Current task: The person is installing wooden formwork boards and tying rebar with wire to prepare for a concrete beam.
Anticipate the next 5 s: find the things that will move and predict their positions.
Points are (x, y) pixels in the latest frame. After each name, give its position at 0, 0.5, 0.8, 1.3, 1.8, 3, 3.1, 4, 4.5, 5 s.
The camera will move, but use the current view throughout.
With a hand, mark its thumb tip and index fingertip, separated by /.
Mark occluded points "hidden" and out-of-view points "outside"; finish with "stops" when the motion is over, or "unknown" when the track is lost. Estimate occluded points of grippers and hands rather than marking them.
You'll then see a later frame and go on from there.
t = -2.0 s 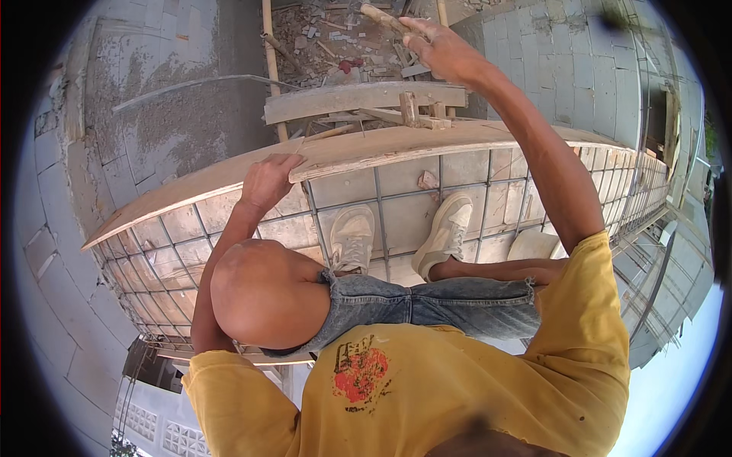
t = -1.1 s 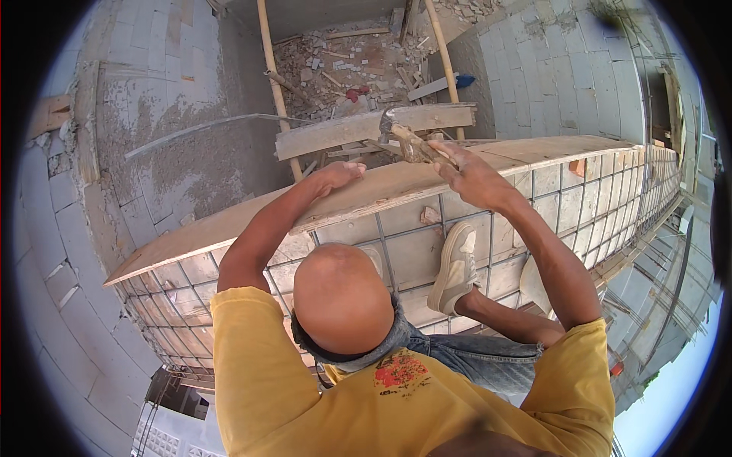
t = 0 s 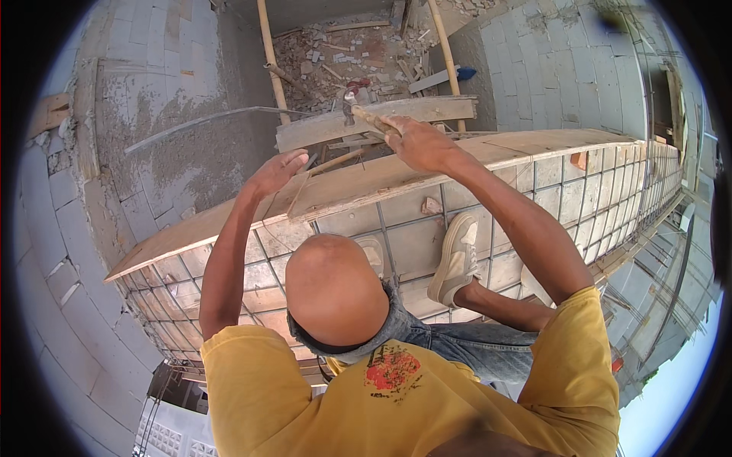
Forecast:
claw hammer with wooden handle: (373, 120) (371, 142) (369, 71) (379, 145) (396, 117) (350, 148) (351, 153) (337, 134) (388, 139) (381, 82)
left hand: (307, 157)/(304, 150) (295, 215)/(308, 191) (294, 218)/(312, 192) (294, 213)/(306, 196) (294, 219)/(308, 196) (292, 213)/(303, 190) (293, 213)/(304, 191) (299, 212)/(305, 194) (294, 216)/(304, 195) (290, 217)/(301, 194)
right hand: (390, 133)/(386, 114) (389, 144)/(383, 126) (388, 115)/(388, 90) (388, 137)/(384, 114) (408, 121)/(406, 102) (401, 152)/(374, 145) (398, 152)/(372, 144) (380, 143)/(374, 123) (408, 138)/(404, 121) (397, 104)/(398, 88)

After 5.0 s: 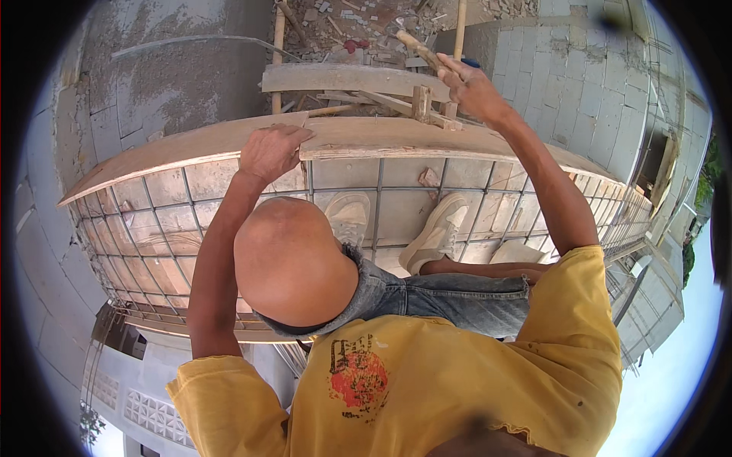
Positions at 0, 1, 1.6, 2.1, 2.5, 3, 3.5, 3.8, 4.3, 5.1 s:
claw hammer with wooden handle: (423, 53) (419, 76) (413, 116) (449, 62) (567, 213) (513, 236) (467, 254) stops
left hand: (287, 155)/(307, 133) (297, 151)/(309, 133) (302, 149)/(312, 130) (299, 151)/(311, 132) (286, 146)/(300, 125) (268, 137)/(268, 129) (248, 133)/(245, 125) (246, 105)/(250, 94) (256, 84)/(263, 73) (287, 49)/(297, 40)
right hand: (433, 77)/(433, 63) (437, 96)/(435, 84) (430, 113)/(426, 93) (466, 86)/(467, 68) (553, 242)/(552, 235) (453, 275)/(456, 271) (499, 269)/(501, 263) (505, 260)/(507, 254) (494, 260)/(503, 256) (500, 263)/(502, 263)

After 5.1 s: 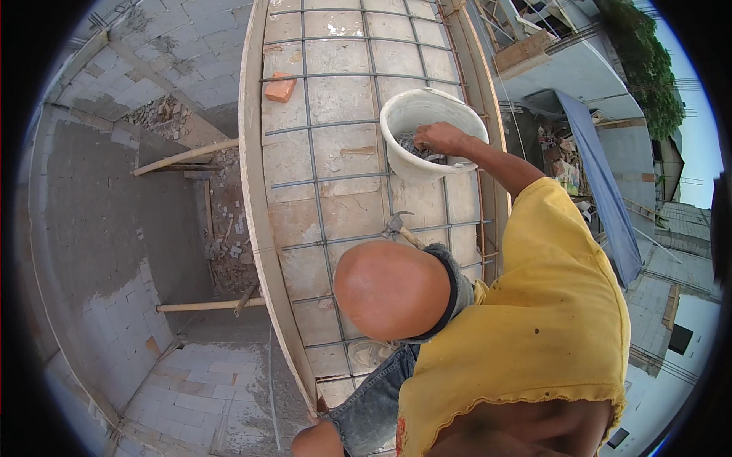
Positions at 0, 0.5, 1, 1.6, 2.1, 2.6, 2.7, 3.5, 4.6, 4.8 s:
claw hammer with wooden handle: (411, 236) (411, 236) (411, 236) (411, 236) (411, 236) (411, 236) (411, 236) (411, 236) (424, 202) (425, 196)
steel nail: hidden hidden hidden hidden hidden (227, 365) (227, 422) (218, 366) hidden hidden
left hand: (266, 376)/(259, 368) (232, 330)/(223, 323) (320, 389)/(308, 382) (324, 388)/(313, 382) (326, 393)/(313, 383) (246, 437)/(240, 413) (238, 437)/(232, 407) (222, 396)/(210, 384) (305, 363)/(306, 361) (301, 360)/(304, 358)
right hand: (428, 148)/(427, 146) (432, 154)/(430, 150) (438, 136)/(440, 133) (423, 117)/(423, 113) (441, 86)/(441, 82) (228, 357)/(225, 359) (227, 413)/(225, 413) (216, 363)/(211, 358) (412, 218)/(426, 208) (413, 207)/(417, 200)

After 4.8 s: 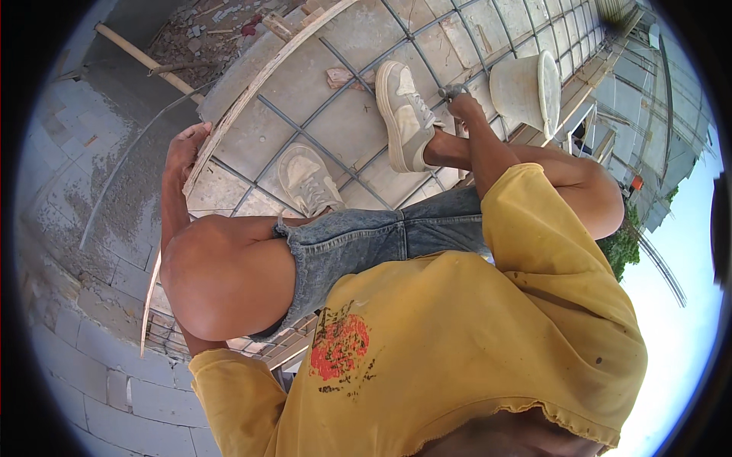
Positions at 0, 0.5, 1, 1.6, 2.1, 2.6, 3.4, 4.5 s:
claw hammer with wooden handle: (460, 112) (466, 21) (418, 19) (236, 13) (189, 58) (217, 85) (185, 54) (168, 34)
steel nail: hidden (202, 116) (212, 108) (201, 114) (200, 112) (196, 117) (201, 124) (131, 177)
left hand: (210, 123)/(213, 125) (209, 111)/(212, 116) (230, 104)/(233, 105) (228, 111)/(230, 113) (229, 112)/(231, 114) (228, 117)/(228, 120) (219, 125)/(219, 126) (210, 178)/(210, 151)
right hand: (454, 106)/(456, 107) (448, 15)/(459, 10) (428, 58)/(426, 34) outside (205, 62)/(197, 51) (224, 83)/(218, 75) (194, 64)/(190, 49) (178, 44)/(171, 37)

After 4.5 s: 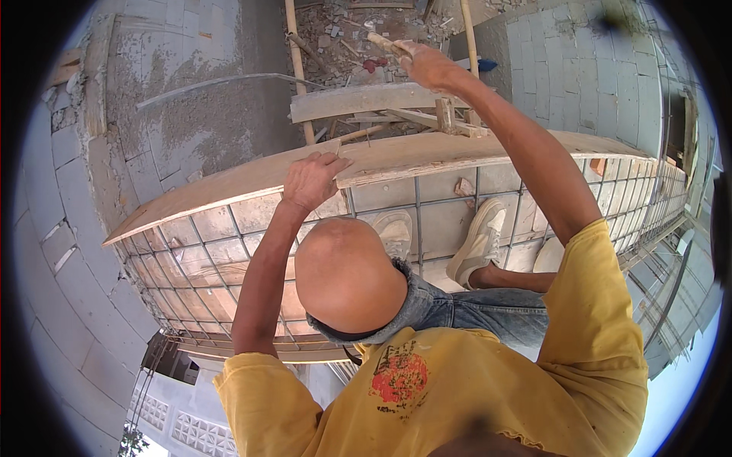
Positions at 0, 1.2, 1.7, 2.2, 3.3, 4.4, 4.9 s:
claw hammer with wooden handle: (391, 46) (393, 69) (380, 125) (420, 32) (397, 43) (424, 36) (389, 130)
right hand: (402, 68)/(394, 52) (401, 92)/(397, 71) (396, 120)/(385, 101) (414, 52)/(413, 33) (406, 116)/(400, 96) (411, 83)/(409, 65) (407, 114)/(401, 99)

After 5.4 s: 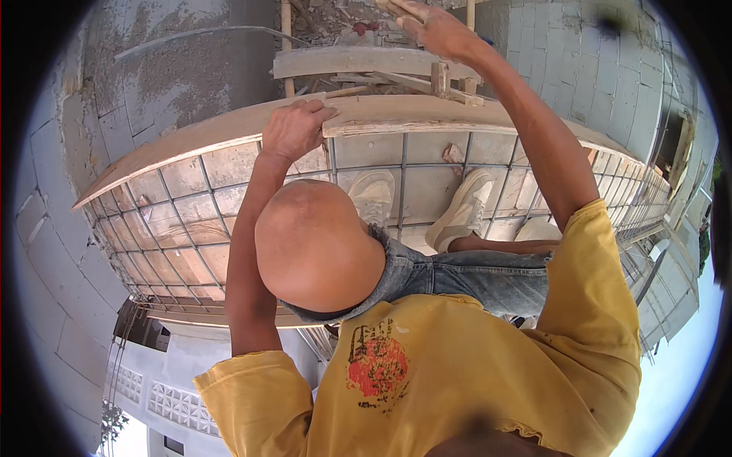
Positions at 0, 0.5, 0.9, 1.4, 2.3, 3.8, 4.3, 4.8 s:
claw hammer with wooden handle: (400, 10) (401, 76) (592, 65) hidden hidden (539, 254) stops
bundle of thin tie wire: hidden hidden (211, 240) (207, 236) (182, 103) (165, 135) (154, 114) (156, 126)
left hand: (316, 123)/(334, 104) (327, 131)/(342, 117) (346, 124)/(346, 98) (248, 238)/(231, 246) (221, 191)/(207, 181) (149, 255)/(133, 218) (140, 256)/(122, 223) (162, 237)/(146, 195)
right hand: (398, 37)/(391, 18) (415, 82)/(410, 62) (592, 83)/(594, 88) (584, 210)/(585, 209) outside (281, 58)/(259, 40) outside outside

